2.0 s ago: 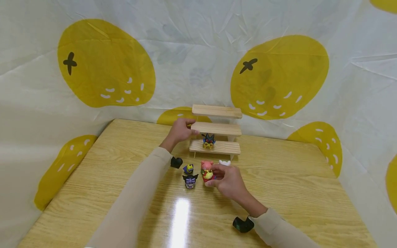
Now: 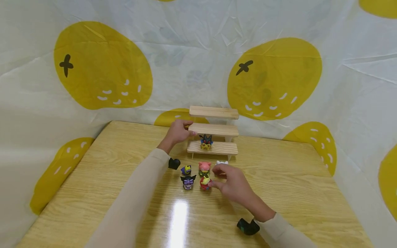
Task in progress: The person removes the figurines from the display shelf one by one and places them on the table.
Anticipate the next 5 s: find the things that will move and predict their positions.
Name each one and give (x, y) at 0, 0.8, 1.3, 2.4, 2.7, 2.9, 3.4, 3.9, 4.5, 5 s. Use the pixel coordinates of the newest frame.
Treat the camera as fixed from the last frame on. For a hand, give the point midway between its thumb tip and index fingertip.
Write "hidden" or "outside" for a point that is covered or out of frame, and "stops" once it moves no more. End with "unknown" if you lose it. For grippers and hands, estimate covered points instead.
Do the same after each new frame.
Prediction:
black, blue and yellow spiky figurine: (206, 142) (206, 142) (206, 142) (206, 143) (206, 143) (207, 144) (209, 145) (209, 148) (210, 150) (212, 152)
right hand: (216, 180) (222, 152) (215, 142) (210, 142) (211, 142) (211, 142) (212, 146) (213, 148) (214, 151) (216, 154)

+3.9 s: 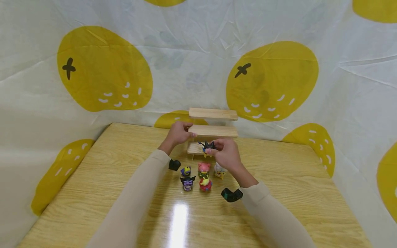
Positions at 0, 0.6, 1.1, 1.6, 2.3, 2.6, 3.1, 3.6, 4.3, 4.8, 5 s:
black, blue and yellow spiky figurine: (208, 149) (209, 151) (211, 153) (213, 156) (216, 160) (218, 162) (220, 167) (221, 170) (224, 176) (223, 179) (223, 180)
right hand: (212, 149) (213, 152) (215, 154) (217, 158) (221, 162) (222, 164) (225, 168) (226, 171) (229, 177) (229, 180) (229, 181)

